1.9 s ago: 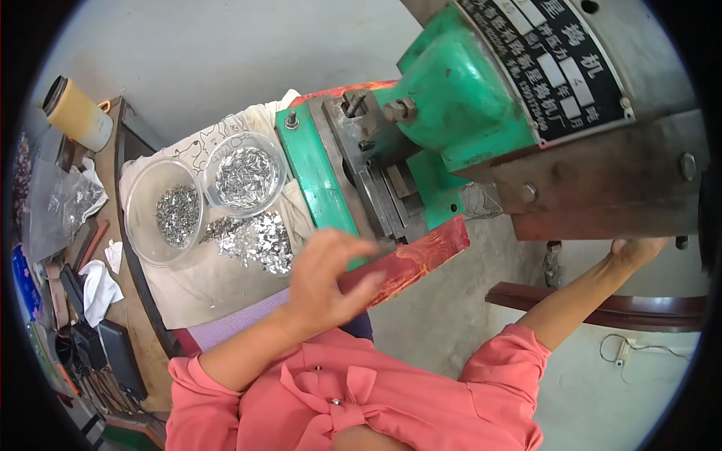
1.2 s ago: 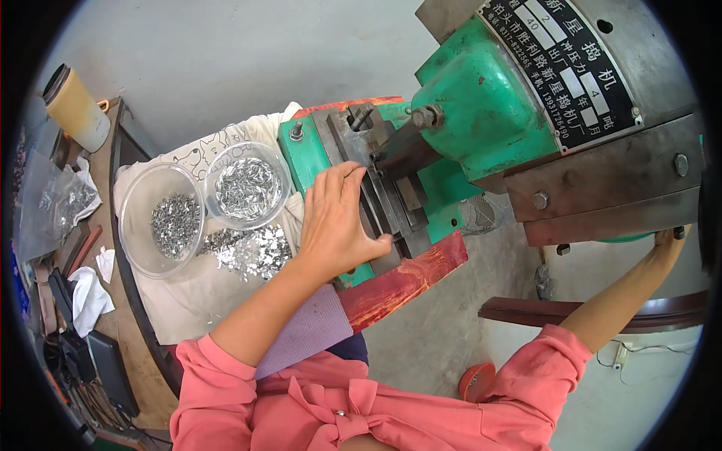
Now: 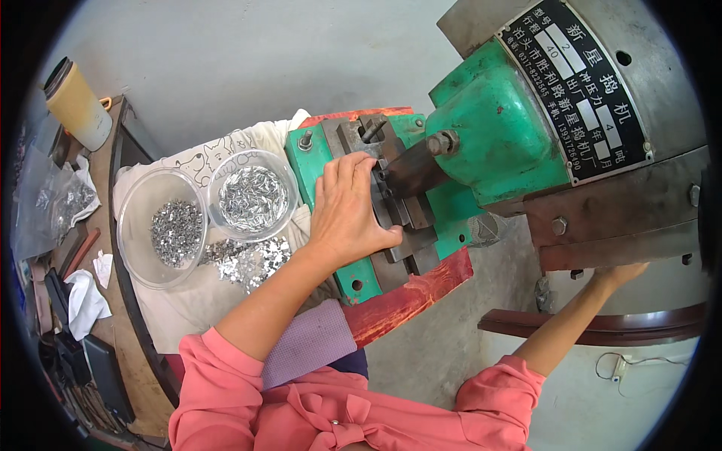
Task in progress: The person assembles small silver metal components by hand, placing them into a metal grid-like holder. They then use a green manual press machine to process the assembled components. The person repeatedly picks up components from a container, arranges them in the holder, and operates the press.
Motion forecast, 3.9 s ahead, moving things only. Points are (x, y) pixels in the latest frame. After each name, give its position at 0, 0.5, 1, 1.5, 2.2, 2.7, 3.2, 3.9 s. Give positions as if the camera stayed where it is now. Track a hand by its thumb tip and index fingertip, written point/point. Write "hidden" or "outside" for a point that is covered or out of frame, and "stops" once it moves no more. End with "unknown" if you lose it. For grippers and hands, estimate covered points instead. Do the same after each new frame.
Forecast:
dark metal grid holder: (386, 198) (384, 200) (381, 201) (390, 244) (389, 239) (405, 233) (410, 221) (329, 244)
flat dark metal bar: (398, 200) (396, 202) (394, 204) (404, 242) (403, 236) (415, 229) (423, 215) (354, 248)
right hand: (633, 233)/(645, 228) (678, 190)/(678, 179) (635, 232)/(638, 226) (655, 238)/(653, 221) (550, 253)/(561, 249) (432, 227)/(427, 223) (432, 262)/(439, 258) (367, 262)/(382, 232)

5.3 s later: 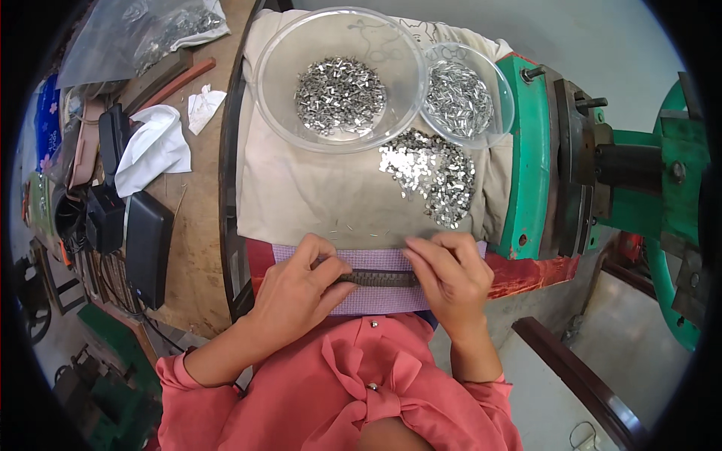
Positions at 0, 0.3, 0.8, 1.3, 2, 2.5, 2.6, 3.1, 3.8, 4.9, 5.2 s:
bunch of thin silver pins: hidden hidden (332, 234) (333, 234) (335, 233) (336, 233) (337, 233) (338, 233) (344, 231) (324, 221) (326, 227)
left hand: (346, 286)/(342, 266) (324, 247)/(320, 223) (325, 237)/(321, 227) (325, 236)/(324, 227) (328, 238)/(325, 231) (328, 238)/(322, 232) (327, 238)/(322, 233) (329, 237)/(319, 235) (336, 237)/(331, 229) (319, 228)/(315, 220) (318, 233)/(315, 226)
right hand: (410, 253)/(416, 239) (390, 240)/(396, 232) (395, 239)/(400, 234) (386, 247)/(390, 241) (377, 254)/(381, 250) (360, 233)/(361, 226) (357, 230)/(354, 222) (363, 237)/(358, 225) (366, 239)/(363, 227) (420, 215)/(419, 183) (421, 228)/(419, 210)

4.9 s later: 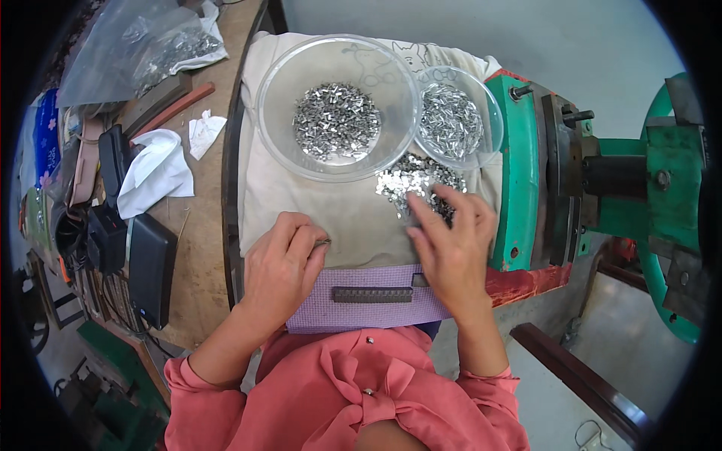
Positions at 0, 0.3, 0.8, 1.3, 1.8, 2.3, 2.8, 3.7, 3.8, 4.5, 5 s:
flat dark metal bar: (424, 280) (424, 280) (424, 280) (424, 280) (424, 280) (424, 280) (442, 280) (491, 274) stops
bunch of thin silver pins: (324, 241) (326, 247) (322, 250) (392, 190) (479, 117) hidden hidden hidden hidden hidden hidden
left hand: (319, 248)/(316, 241) (319, 252)/(316, 246) (314, 255)/(309, 250) (322, 255)/(317, 247) (454, 155)/(464, 145) (318, 276)/(318, 264) (322, 256)/(318, 251) (450, 174)/(462, 161) (442, 184)/(456, 170) (339, 273)/(354, 248) (342, 304)/(346, 286)
right hand: (416, 233)/(414, 203) (417, 245)/(415, 229) (395, 237)/(396, 229) (392, 238)/(398, 230) (418, 262)/(426, 254) (366, 300)/(369, 292) (420, 291)/(425, 279) (465, 279)/(472, 266) (465, 279)/(472, 267) (415, 256)/(417, 243) (399, 239)/(402, 231)

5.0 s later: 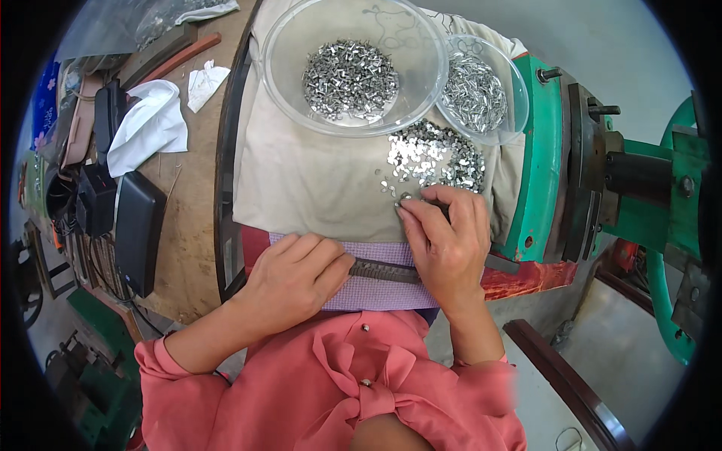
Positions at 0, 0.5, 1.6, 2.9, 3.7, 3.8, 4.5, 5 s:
dark metal grid holder: (381, 271) (390, 256) (382, 253) (391, 254) stops
left hand: (340, 281)/(346, 261) (366, 270)/(374, 246) (353, 263)/(354, 253) (358, 208)/(361, 199) (351, 216)/(349, 203) (351, 215)/(349, 203) (342, 224)/(345, 210) (349, 222)/(354, 210)
right hand: (407, 215)/(412, 206) (421, 250)/(429, 242) (394, 254)/(401, 247) (401, 236)/(410, 228) (398, 199)/(401, 189) (398, 200)/(402, 189) (417, 247)/(425, 240) (404, 265)/(407, 257)

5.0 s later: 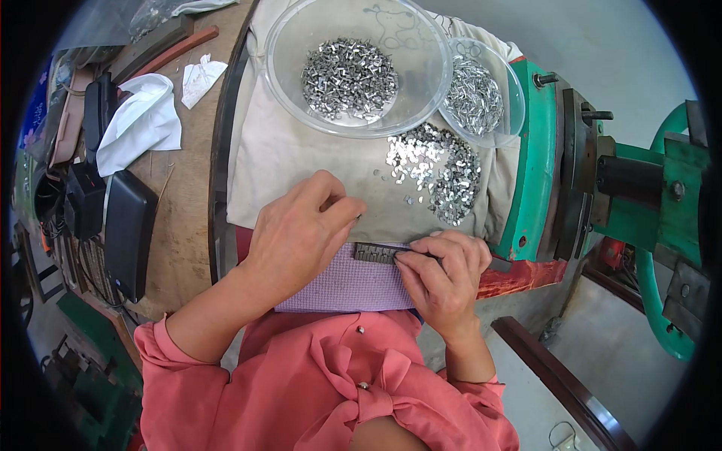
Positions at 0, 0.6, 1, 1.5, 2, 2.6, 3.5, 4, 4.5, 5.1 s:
left hand: (345, 223)/(351, 211) (335, 226)/(338, 212) (335, 232)/(341, 219) (341, 230)/(341, 222) (328, 228)/(326, 217) (338, 233)/(340, 223) (359, 259)/(361, 250) (375, 264)/(379, 251) (369, 266)/(372, 253) (372, 269)/(380, 250)
right hand: (399, 265)/(403, 258) (414, 211)/(414, 200) (409, 207)/(411, 198) (394, 264)/(398, 257) (379, 246)/(377, 234) (417, 247)/(425, 240) (414, 267)/(419, 256) (405, 216)/(409, 207) (427, 252)/(437, 245) (423, 261)/(430, 250)

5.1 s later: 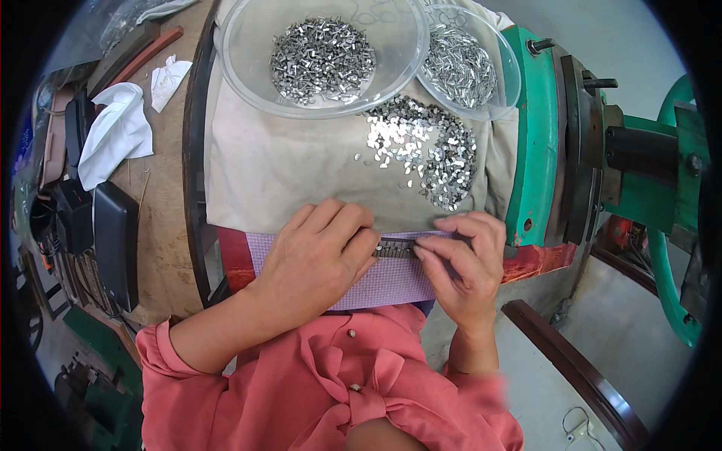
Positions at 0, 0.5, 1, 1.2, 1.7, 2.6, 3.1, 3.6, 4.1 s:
left hand: (365, 262)/(371, 241) (344, 260)/(345, 243) (339, 255)/(337, 245) (338, 258)/(338, 244) (371, 257)/(373, 244) (367, 262)/(371, 249) (371, 259)/(371, 247) (372, 263)/(372, 248) (363, 258)/(360, 246)
right hand: (420, 251)/(426, 239) (411, 192)/(413, 180) (410, 194)/(415, 184) (420, 224)/(428, 217) (431, 247)/(437, 239) (421, 228)/(426, 217) (419, 189)/(425, 181) (414, 259)/(419, 250) (426, 204)/(433, 193)

